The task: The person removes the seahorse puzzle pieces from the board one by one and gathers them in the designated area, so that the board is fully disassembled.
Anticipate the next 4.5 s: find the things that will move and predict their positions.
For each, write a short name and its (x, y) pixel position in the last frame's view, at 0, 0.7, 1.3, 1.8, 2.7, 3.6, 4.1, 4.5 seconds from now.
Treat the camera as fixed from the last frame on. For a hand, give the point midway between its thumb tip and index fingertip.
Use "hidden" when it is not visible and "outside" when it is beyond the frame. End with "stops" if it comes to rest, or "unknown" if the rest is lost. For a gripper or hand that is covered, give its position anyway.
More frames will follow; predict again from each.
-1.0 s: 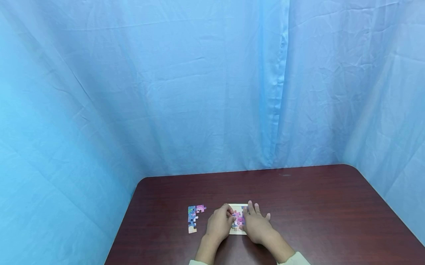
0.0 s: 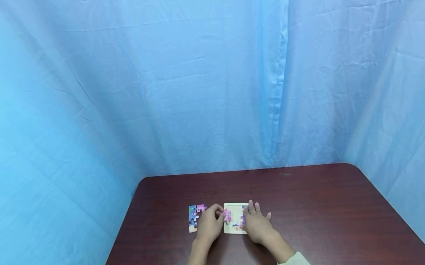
pink center puzzle piece: (227, 216) (207, 221) (203, 219) (203, 217) hidden (201, 217) stops
left hand: (228, 212) (209, 215) (204, 213) (203, 212) (226, 214) (239, 224) stops

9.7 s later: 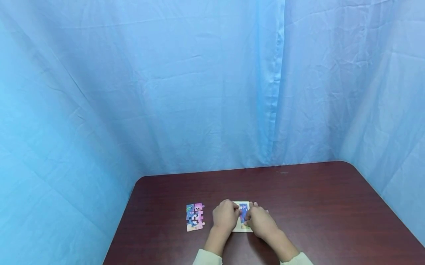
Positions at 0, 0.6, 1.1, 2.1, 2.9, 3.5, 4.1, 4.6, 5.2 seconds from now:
blue-purple corner puzzle piece: (244, 208) (244, 208) (244, 208) (240, 207) (237, 210) (229, 208) (216, 203) (206, 203) (207, 205)
left hand: (243, 208) (243, 208) (243, 208) (239, 207) (236, 208) (229, 207) (218, 199) (209, 199) (209, 201)

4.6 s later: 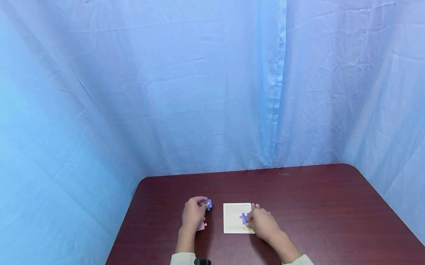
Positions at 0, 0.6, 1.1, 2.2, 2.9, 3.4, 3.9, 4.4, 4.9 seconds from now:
left hand: (211, 200) (211, 201) (210, 200) (243, 213) (246, 214) (246, 216) (245, 215) (245, 215) (242, 213)

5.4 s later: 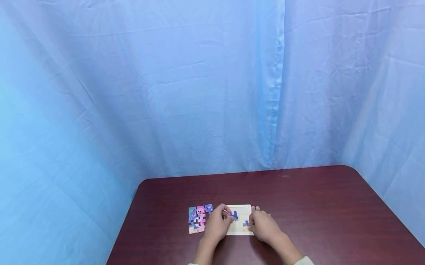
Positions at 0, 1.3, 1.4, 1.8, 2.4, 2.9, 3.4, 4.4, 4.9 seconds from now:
blue-purple edge puzzle piece: (234, 216) (210, 215) stops
left hand: (235, 214) (211, 210) (212, 211) (212, 213) (211, 212) (211, 212) (214, 210) (245, 223) (249, 225)

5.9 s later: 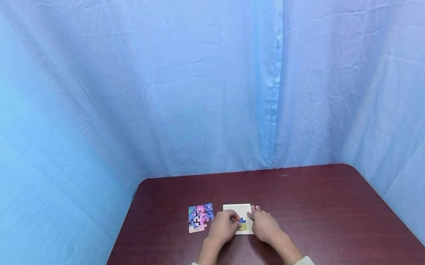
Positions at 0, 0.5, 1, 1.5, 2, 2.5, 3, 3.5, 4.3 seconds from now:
yellow and blue corner puzzle piece: (242, 225) (232, 224) (218, 221) (212, 226) (213, 225) (213, 226) hidden hidden (207, 224)
left hand: (242, 222) (232, 222) (219, 220) (213, 223) (213, 223) (213, 222) (233, 227) stops

